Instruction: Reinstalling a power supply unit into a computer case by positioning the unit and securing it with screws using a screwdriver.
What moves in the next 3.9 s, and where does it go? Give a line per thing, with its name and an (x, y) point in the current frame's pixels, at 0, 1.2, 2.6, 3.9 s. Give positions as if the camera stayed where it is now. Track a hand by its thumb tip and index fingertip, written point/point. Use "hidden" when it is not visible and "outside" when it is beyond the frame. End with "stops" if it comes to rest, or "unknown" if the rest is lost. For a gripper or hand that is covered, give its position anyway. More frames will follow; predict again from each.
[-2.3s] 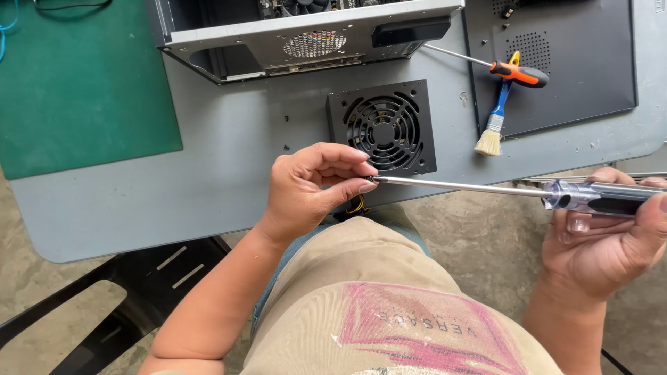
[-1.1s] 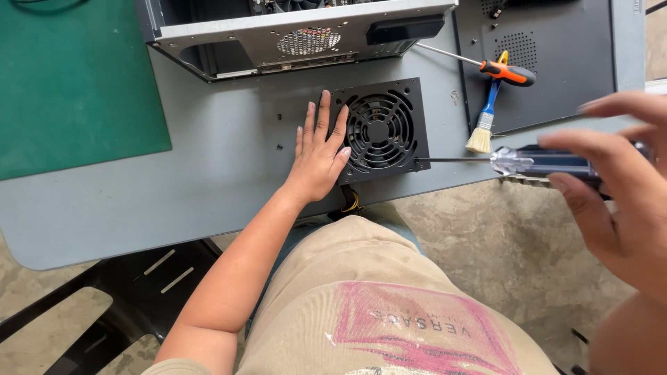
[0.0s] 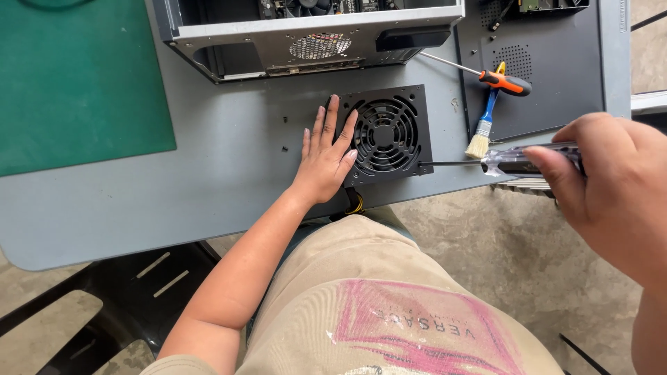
clear-handled screwdriver: (505, 162) (503, 169) (513, 167) (556, 205)
left hand: (352, 151)/(356, 112) (348, 149)/(358, 118) (356, 193)/(360, 121) (358, 191)/(352, 110)
right hand: (533, 150)/(568, 141) (550, 179)/(535, 158) (524, 161)/(567, 156) (635, 215)/(623, 204)

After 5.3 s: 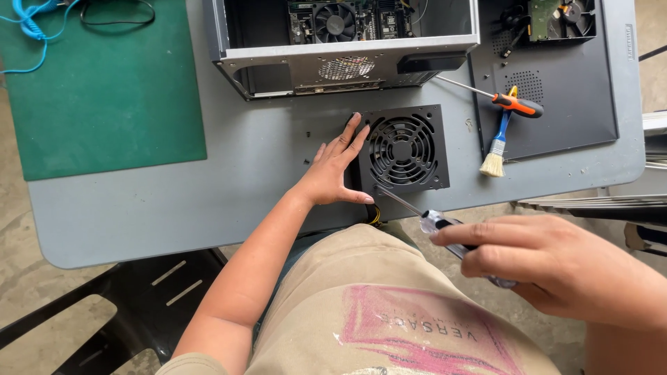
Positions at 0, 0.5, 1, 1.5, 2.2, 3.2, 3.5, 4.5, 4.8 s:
clear-handled screwdriver: (440, 224) (441, 208) (419, 214) (394, 174) (409, 219) (397, 238) (411, 238) (463, 175) (465, 145)
orange-handled screwdriver: (498, 99) (498, 99) (498, 99) (508, 96) (568, 117) (412, 137) (421, 126) (426, 128) (429, 129)
left hand: (374, 203)/(369, 127) (373, 201)/(369, 127) (374, 204)/(370, 134) (409, 187)/(398, 135) (437, 204)/(413, 200) (419, 274)/(380, 221) (433, 262)/(401, 226) (425, 227)/(436, 156) (495, 120)/(474, 126)
right hand: (507, 246)/(479, 274) (453, 238)/(471, 224) (433, 255)/(424, 209) (528, 87)/(537, 62) (621, 101)/(583, 106) (427, 142)/(432, 130) (439, 132)/(426, 116) (448, 133)/(439, 122) (454, 129)/(446, 121)

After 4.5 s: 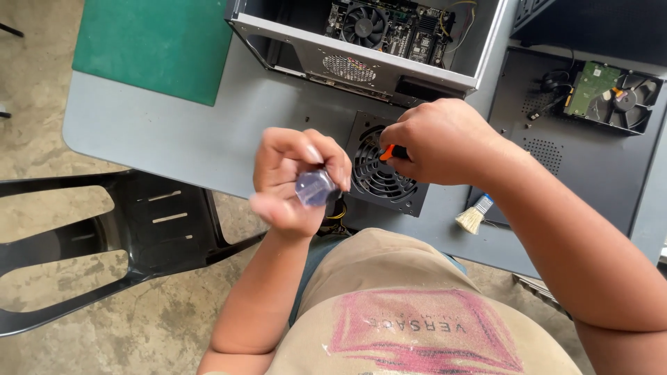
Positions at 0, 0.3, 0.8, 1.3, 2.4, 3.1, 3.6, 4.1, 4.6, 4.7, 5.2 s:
clear-handled screwdriver: (318, 187) (328, 161) (344, 150) (396, 245) (535, 227) (538, 195) (498, 154) (419, 82) (365, 73) (363, 76) (377, 73)
orange-handled screwdriver: (389, 153) (388, 154) (511, 179) (495, 169) stops
small black screw: (292, 144) (292, 144) (292, 144) (292, 144) (344, 141) (376, 156) (341, 134) (324, 104) (316, 110) (322, 110) (335, 113)
left hand: (240, 210)/(313, 164) (352, 147)/(356, 150) (320, 142)/(357, 132) (388, 248)/(402, 207) (338, 143)/(342, 139) (375, 169)/(368, 157) (354, 149)/(350, 134) (346, 171)/(336, 141) (342, 172)/(338, 149) stops
right hand: (391, 162)/(390, 149) (394, 159)/(392, 150) (516, 202)/(526, 182) (382, 272)/(389, 225) (629, 250)/(649, 255) (644, 199)/(597, 192) (597, 147)/(604, 143) (454, 52)/(477, 49) (392, 76)/(371, 20) (368, 53)/(387, 32) (393, 77)/(363, 59)

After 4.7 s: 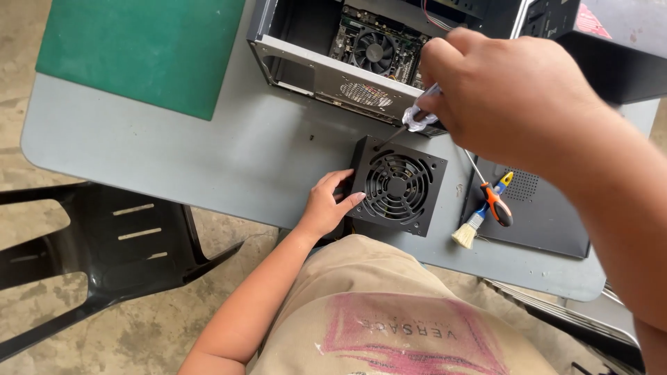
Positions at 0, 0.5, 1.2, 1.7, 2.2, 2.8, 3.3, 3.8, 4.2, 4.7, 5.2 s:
clear-handled screwdriver: (417, 117) (427, 114) (440, 110) (434, 117) (433, 125) (419, 124) (424, 132) (513, 220) (512, 266) (506, 278) (560, 217)
small black screw: (376, 148) (388, 151) (403, 154) (404, 157) (391, 157) (383, 163) (387, 167) hidden hidden hidden hidden
small black screw: (312, 138) (312, 138) (312, 138) (312, 138) (312, 138) (312, 138) (314, 138) (318, 138) (375, 197) (367, 204) (445, 178)
left hand: (361, 194)/(353, 172) (363, 195)/(355, 172) (362, 193)/(358, 159) (362, 194)/(357, 156) (362, 194)/(356, 152) (357, 195)/(365, 159) (300, 142)/(307, 139) (318, 141)/(319, 134) (368, 202)/(373, 180) (363, 199)/(383, 192) (377, 200)/(380, 153)
right hand: (427, 97)/(444, 78) (451, 122)/(425, 105) (490, 116)/(460, 70) (453, 107)/(450, 87) (449, 109)/(479, 120) (458, 142)/(434, 100) (416, 109)/(451, 104) (575, 221)/(572, 232) (602, 283)/(586, 297) (601, 299)/(593, 302) (637, 217)/(644, 220)

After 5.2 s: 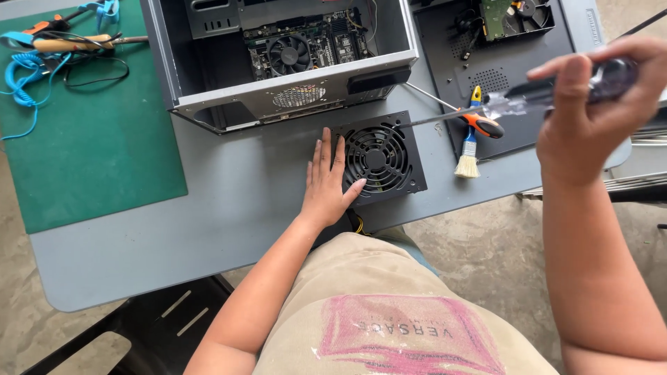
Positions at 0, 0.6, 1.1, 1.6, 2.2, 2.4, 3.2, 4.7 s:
clear-handled screwdriver: (516, 102) (464, 86) (438, 82) (441, 78) (444, 74) (446, 81) (443, 88) (438, 160)
black power supply unit with cables: (375, 158) (375, 158) (375, 158) (375, 158) (375, 158) (375, 158) (375, 158) (391, 163)
left hand: (363, 180)/(342, 137) (361, 179)/(343, 138) (360, 179)/(341, 138) (361, 178)/(341, 138) (360, 178)/(341, 137) (360, 178)/(342, 138) (347, 171)/(347, 141) (367, 202)/(366, 207)
right hand: (579, 59)/(593, 59) (472, 75)/(486, 45) (444, 58)/(478, 44) unknown

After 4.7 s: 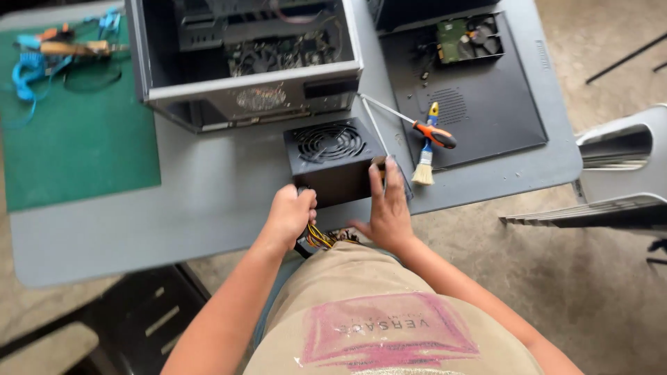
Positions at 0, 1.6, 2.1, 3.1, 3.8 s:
black power supply unit with cables: (336, 161) (202, 35) (133, 11) (171, 58) (200, 73)
right hand: (351, 218)/(376, 162) outside (117, 15)/outside (167, 80)/(158, 43) (191, 144)/(198, 130)

